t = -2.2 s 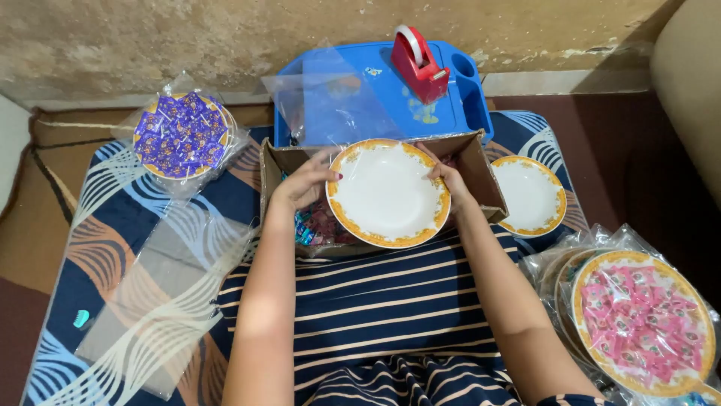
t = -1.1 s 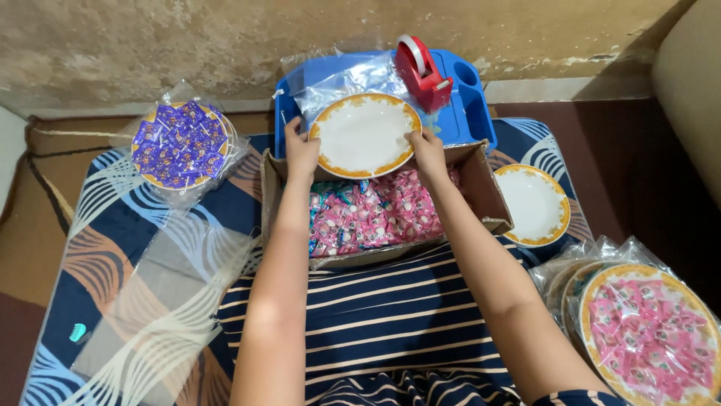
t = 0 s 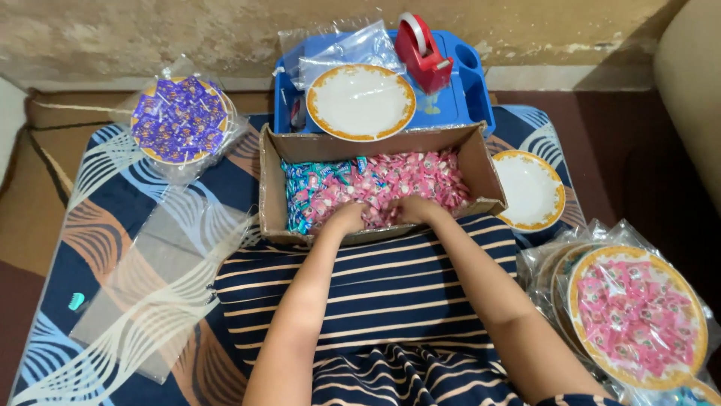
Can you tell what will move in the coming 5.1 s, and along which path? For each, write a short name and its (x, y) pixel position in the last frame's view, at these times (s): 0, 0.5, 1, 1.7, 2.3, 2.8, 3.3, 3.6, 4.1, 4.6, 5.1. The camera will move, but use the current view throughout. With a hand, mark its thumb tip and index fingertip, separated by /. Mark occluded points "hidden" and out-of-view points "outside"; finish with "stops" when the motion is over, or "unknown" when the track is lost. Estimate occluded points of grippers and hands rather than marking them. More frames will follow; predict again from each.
pink wrapped candies: hidden hidden (417, 177) (427, 144) (363, 97) stops
pink wrapped candy: hidden hidden hidden hidden hidden (338, 181) (346, 181) (339, 178) (348, 116) (362, 119) (362, 119)
left hand: (365, 225)/(371, 218) (352, 193)/(354, 178) (350, 191)/(358, 170) (347, 185)/(338, 176) (343, 189)/(341, 176) (348, 186)/(339, 168) (347, 183)/(348, 165) (349, 184)/(329, 150) (348, 127)/(353, 110) (357, 131)/(359, 114) (366, 223)/(373, 201)
right hand: (391, 225)/(385, 214) (407, 179)/(407, 166) (409, 181)/(408, 171) (425, 150)/(434, 135) (420, 105)/(404, 85) (392, 159)/(382, 151) (393, 157)/(392, 146) (398, 143)/(398, 130) (401, 191)/(399, 182) (396, 196)/(393, 187) (382, 221)/(381, 193)

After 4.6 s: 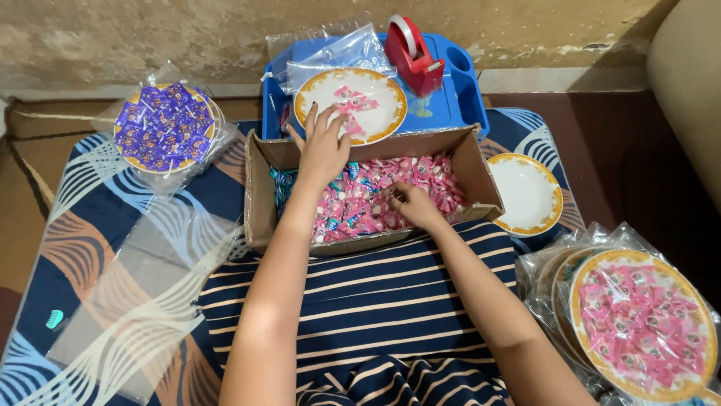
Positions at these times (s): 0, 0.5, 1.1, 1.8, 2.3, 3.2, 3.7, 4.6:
pink wrapped candy: hidden hidden hidden (351, 190) (341, 165) (329, 107) (328, 113) (328, 113)
pink wrapped candy: hidden hidden hidden hidden (404, 186) (390, 121) (375, 103) (375, 103)
left hand: (345, 139)/(347, 121) (358, 233)/(365, 210) (358, 216)/(357, 220) (359, 205)/(355, 204) (348, 171)/(350, 170) (322, 110)/(325, 116) (313, 140)/(305, 133) (345, 194)/(345, 184)
right hand: (388, 205)/(384, 195) (374, 231)/(373, 202) (391, 210)/(386, 200) (400, 194)/(404, 180) (414, 197)/(405, 175) (395, 121)/(398, 112) (415, 131)/(414, 131) (389, 170)/(392, 184)

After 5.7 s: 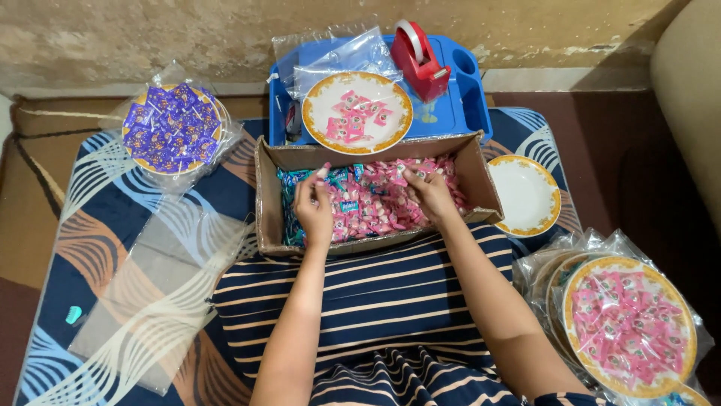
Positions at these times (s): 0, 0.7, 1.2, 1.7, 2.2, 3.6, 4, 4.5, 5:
left hand: (320, 182)/(321, 174) (339, 170)/(331, 165) (361, 237)/(365, 232) (349, 201)/(351, 193) (314, 139)/(307, 129) (327, 110)/(327, 105) (376, 234)/(385, 211) (362, 214)/(366, 206) (334, 191)/(341, 194)
right hand: (406, 172)/(406, 172) (385, 123)/(387, 109) (394, 120)/(384, 118) (368, 127)/(364, 126) (361, 144)/(356, 127) (405, 114)/(408, 114) (392, 228)/(380, 205) (397, 220)/(384, 199) (385, 195)/(378, 186)

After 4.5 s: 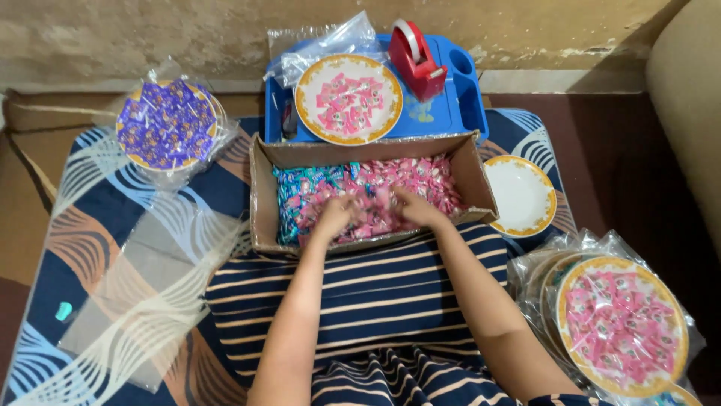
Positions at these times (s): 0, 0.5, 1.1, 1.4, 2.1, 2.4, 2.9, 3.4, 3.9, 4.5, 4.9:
left hand: (358, 211)/(362, 203) (330, 188)/(337, 190) (339, 176)/(334, 174) (334, 134)/(319, 124) (347, 234)/(344, 215) (344, 224)/(345, 216) (338, 198)/(336, 191) (326, 179)/(319, 164) (342, 126)/(336, 119) (374, 235)/(375, 217) (356, 232)/(358, 230)
right hand: (394, 217)/(381, 196) (382, 191)/(375, 182) (398, 197)/(396, 180) (397, 194)/(396, 181) (382, 108)/(383, 107) (396, 95)/(396, 98) (408, 85)/(389, 79) (356, 140)/(349, 136) (378, 112)/(375, 95) (376, 221)/(376, 197) (385, 223)/(378, 213)

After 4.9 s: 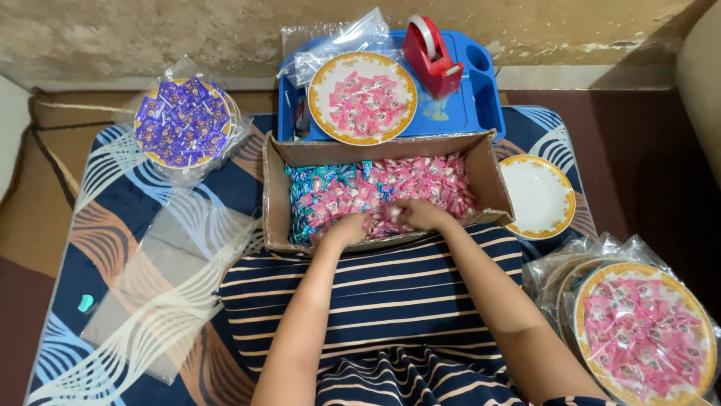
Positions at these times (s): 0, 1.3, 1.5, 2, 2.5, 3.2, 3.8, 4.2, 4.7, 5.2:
pink wrapped candies: hidden (395, 133) (400, 109) (395, 110) hidden hidden hidden hidden hidden hidden
left hand: (367, 232)/(370, 230) (350, 193)/(346, 183) (351, 192)/(347, 183) (360, 182)/(355, 170) (355, 131)/(359, 118) (369, 127)/(367, 112) (373, 171)/(371, 170) (388, 235)/(389, 220) (360, 195)/(363, 187) (362, 194)/(359, 180)
right hand: (396, 223)/(390, 214) (395, 133)/(395, 134) (403, 116)/(400, 118) (384, 173)/(375, 150) (389, 142)/(390, 130) (379, 121)/(376, 111) (409, 164)/(413, 162) (388, 232)/(387, 221) (401, 205)/(395, 196) (408, 188)/(407, 182)

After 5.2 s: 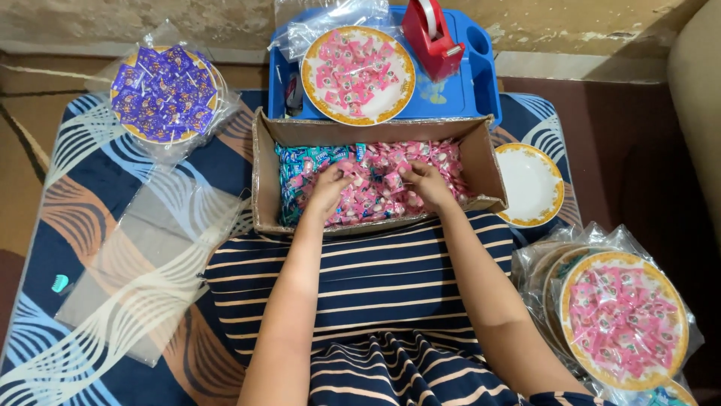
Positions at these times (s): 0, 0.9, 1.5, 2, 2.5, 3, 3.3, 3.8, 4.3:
pink wrapped candies: (398, 174) (399, 129) (387, 93) (387, 93) hidden hidden hidden hidden hidden
left hand: (355, 178)/(351, 164) (341, 166)/(342, 169) (328, 118)/(324, 108) (340, 106)/(358, 83) (335, 88)/(341, 53) (353, 177)/(358, 162) (371, 221)/(377, 211) (350, 183)/(355, 174) (347, 177)/(346, 172)
right hand: (401, 173)/(400, 167) (402, 136)/(408, 129) (405, 100)/(406, 93) (409, 121)/(408, 114) (414, 137)/(412, 130) (398, 186)/(404, 159) (394, 219)/(388, 207) (400, 188)/(393, 173) (395, 178)/(402, 167)

